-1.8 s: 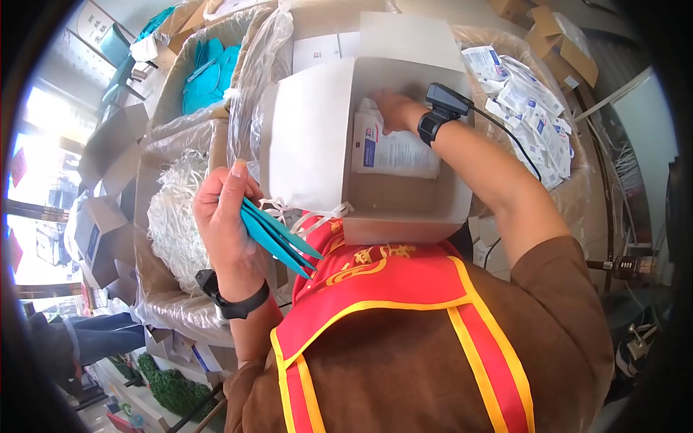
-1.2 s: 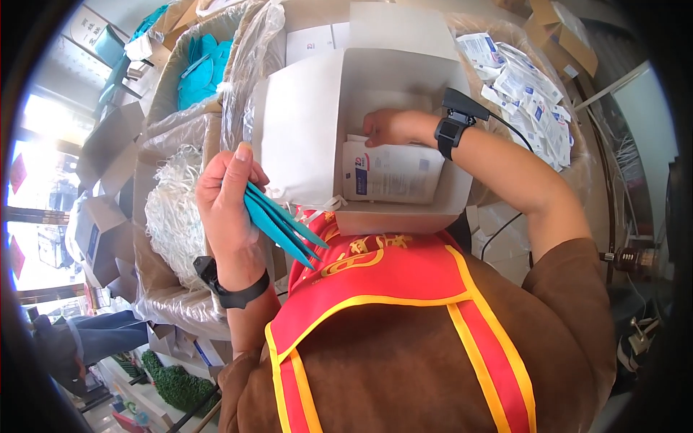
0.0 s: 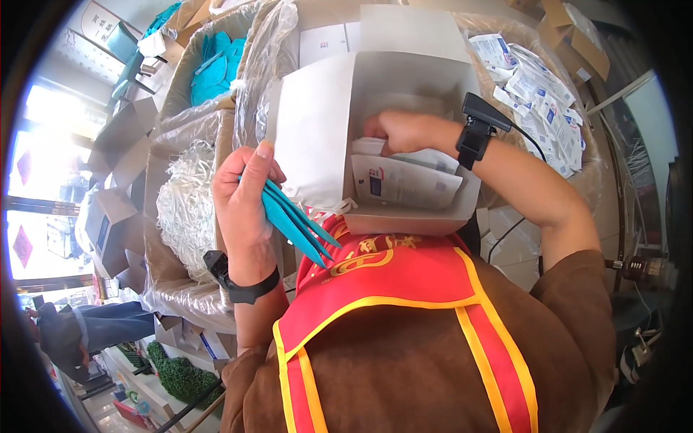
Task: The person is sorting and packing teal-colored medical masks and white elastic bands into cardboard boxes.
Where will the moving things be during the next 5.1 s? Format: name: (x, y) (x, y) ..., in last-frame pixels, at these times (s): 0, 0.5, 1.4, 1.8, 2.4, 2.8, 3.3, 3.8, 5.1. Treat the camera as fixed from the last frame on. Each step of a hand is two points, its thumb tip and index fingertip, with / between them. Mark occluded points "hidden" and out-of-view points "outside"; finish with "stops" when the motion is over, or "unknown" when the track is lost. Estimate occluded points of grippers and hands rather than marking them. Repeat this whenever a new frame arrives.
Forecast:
stack of teal masks with white straps: (300, 216) (303, 211) (337, 193) (342, 219) (288, 216) (322, 233) (282, 227) (213, 227) (294, 183)
white printed mask packet: (412, 158) (402, 137) (394, 156) (387, 183) (386, 147) (391, 188) (407, 138) (420, 172) (397, 235)
white printed mask packet: (405, 184) (405, 184) (405, 184) (405, 184) (405, 184) (405, 184) (405, 184) (373, 170) (361, 191)
right hand: (386, 157)/(373, 146) (390, 125)/(378, 118) (367, 120)/(369, 110) (375, 155)/(380, 147) (384, 117)/(394, 105) (357, 142)/(358, 135) (413, 85)/(411, 83) (382, 138)/(387, 128) (412, 211)/(416, 209)

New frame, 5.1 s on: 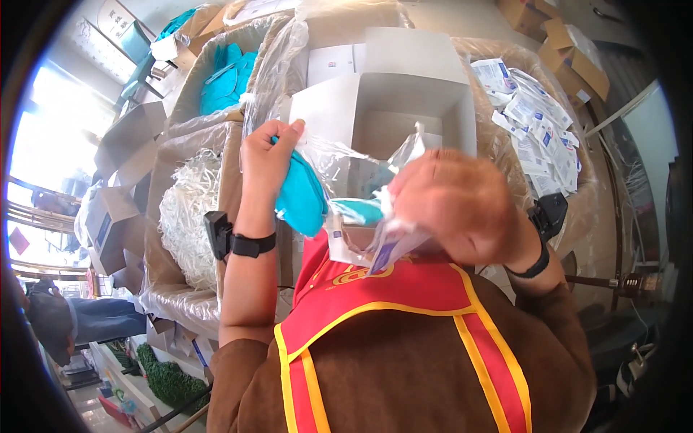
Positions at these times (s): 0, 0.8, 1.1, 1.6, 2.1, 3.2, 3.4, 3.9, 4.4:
stack of teal masks with white straps: (300, 195) (228, 233) (234, 240) (268, 216) (321, 205) (309, 204) (280, 207) (319, 255) (291, 229)
white printed mask packet: (395, 244) (503, 126) (426, 195) (424, 196) (453, 197) (391, 266) (393, 239) (430, 231) (581, 137)
white printed mask packet: (363, 206) (463, 150) (446, 158) (418, 171) (389, 184) hidden hidden hidden (566, 116)
white printed mask packet: hidden (393, 191) (393, 191) (365, 189) (391, 161) (367, 193) (342, 195) (450, 200) (560, 109)
teal folded mask: (360, 209) (224, 139) (235, 155) hidden hidden hidden hidden hidden hidden
teal folded mask: hidden hidden hidden hidden hidden (384, 188) (390, 182) (344, 187) (311, 154)
left hand: (295, 125)/(291, 138) (183, 162)/(188, 156) (213, 175)/(210, 152) (207, 154)/(228, 176) (334, 136)/(324, 135) (306, 121)/(311, 135) (281, 140)/(281, 136) (336, 202)/(351, 181) (274, 155)/(272, 157)
right hand: (410, 222)/(413, 220) (487, 47)/(479, 52) (383, 169)/(379, 157) (383, 172)/(384, 163) (409, 136)/(403, 123) (400, 250)/(403, 244) (426, 214)/(416, 209) (425, 201)/(425, 194) (593, 105)/(590, 103)

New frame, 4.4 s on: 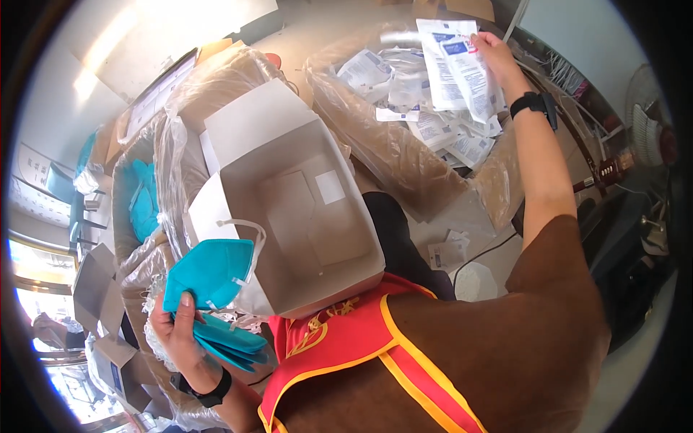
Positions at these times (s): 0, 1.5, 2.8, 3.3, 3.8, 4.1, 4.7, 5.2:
stack of teal masks with white straps: (230, 341) (249, 343) (214, 291) (245, 281) (278, 318) (274, 316) (242, 269) (234, 272)
left hand: (183, 293)/(185, 293) (210, 281)/(208, 272) (151, 247)/(171, 261) (213, 279)/(195, 267) (267, 316)/(246, 293) (277, 317)/(230, 288) (284, 320)/(222, 249) (273, 309)/(256, 271)
right hand: (470, 36)/(467, 36) (346, 106)/(330, 77) (242, 294)/(186, 250) (274, 264)/(222, 223) (306, 301)/(253, 271) (301, 307)/(247, 277) (271, 265)/(214, 204) (267, 263)/(193, 228)

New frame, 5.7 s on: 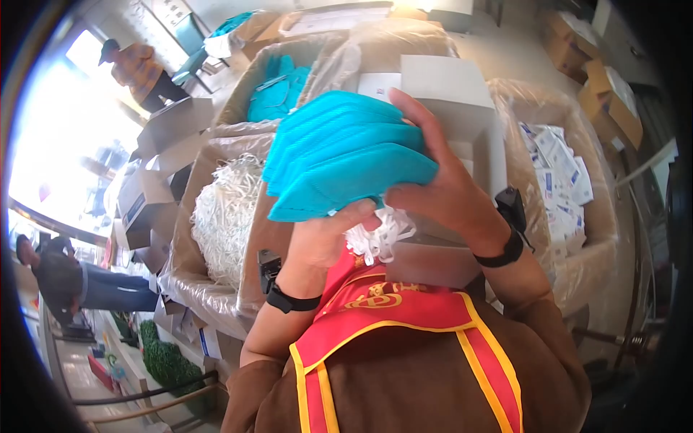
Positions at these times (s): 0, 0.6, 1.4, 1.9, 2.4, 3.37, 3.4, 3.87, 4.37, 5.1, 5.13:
stack of teal masks with white straps: (344, 155) (332, 114) (247, 116) (285, 108) (247, 96) (325, 125) (328, 121) (332, 136) (234, 130) (385, 275) (390, 277)
left hand: (368, 205)/(359, 171) (341, 153)/(345, 128) (237, 143)/(276, 117) (295, 123)/(322, 117) (246, 112)/(292, 99) (346, 170)/(338, 142) (348, 172)/(338, 140) (356, 188)/(360, 158) (220, 158)/(269, 127) (339, 265)/(365, 229) (352, 272)/(380, 238)
right hand: (382, 203)/(397, 96) (389, 185)/(379, 94) (408, 177)/(413, 177) (408, 197)/(401, 152) (360, 227)/(365, 224) (377, 163)/(358, 125) (376, 162)/(360, 129) (377, 177)/(360, 153) (394, 223)/(388, 227) (410, 209)/(398, 205) (412, 207)/(396, 203)

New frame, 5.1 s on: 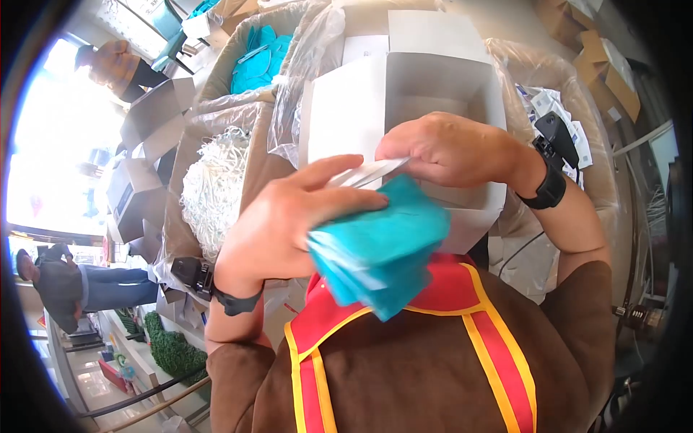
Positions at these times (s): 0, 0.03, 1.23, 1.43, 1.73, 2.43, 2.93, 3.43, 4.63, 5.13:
stack of teal masks with white straps: (379, 244) (385, 245) (383, 248) (385, 251) (377, 231) (389, 232) (353, 258) (299, 228) (364, 228) (219, 167)
left hand: (327, 236)/(353, 193) (342, 242)/(371, 202) (331, 245)/(350, 217) (334, 247)/(360, 219) (327, 228)/(352, 199) (343, 227)/(363, 202) (324, 246)/(329, 207) (280, 230)/(278, 195) (331, 218)/(349, 180) (200, 180)/(197, 157)
right hand: (402, 168)/(388, 164) (404, 166)/(386, 163) (395, 197)/(409, 185) (393, 206)/(398, 195) (392, 187)/(379, 176) (402, 181)/(399, 173) (464, 235)/(469, 227) (519, 242)/(527, 236) (414, 191)/(423, 219) (526, 205)/(532, 221)

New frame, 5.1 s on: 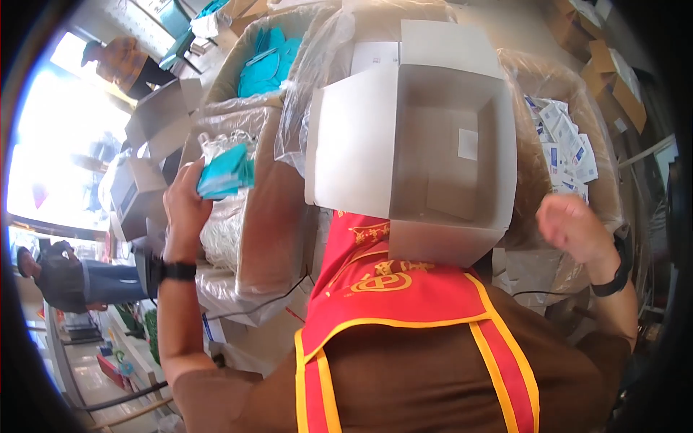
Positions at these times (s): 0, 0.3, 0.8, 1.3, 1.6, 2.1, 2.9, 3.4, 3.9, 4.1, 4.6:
stack of teal masks with white straps: (227, 171) (325, 222) (358, 253) (352, 246) (337, 246) (340, 244) (361, 259) (262, 199) (332, 209) (341, 213) (356, 231)
left hand: (208, 183)/(206, 161) (300, 215)/(325, 193) (330, 245)/(363, 234) (322, 233)/(353, 218) (303, 235)/(323, 200) (315, 239)/(328, 221) (333, 246)/(359, 238) (249, 208)/(241, 180) (304, 204)/(296, 168) (312, 211)/(316, 175) (330, 219)/(334, 187)
right hand: (533, 226)/(537, 242) (490, 163)/(491, 185) (377, 164)/(361, 166) (387, 189)/(397, 189) (456, 222)/(466, 236) (435, 180)/(438, 188) (384, 237)/(382, 218) (512, 214)/(517, 229) (418, 205)/(429, 218) (381, 207)/(371, 203) (361, 179)/(363, 180)

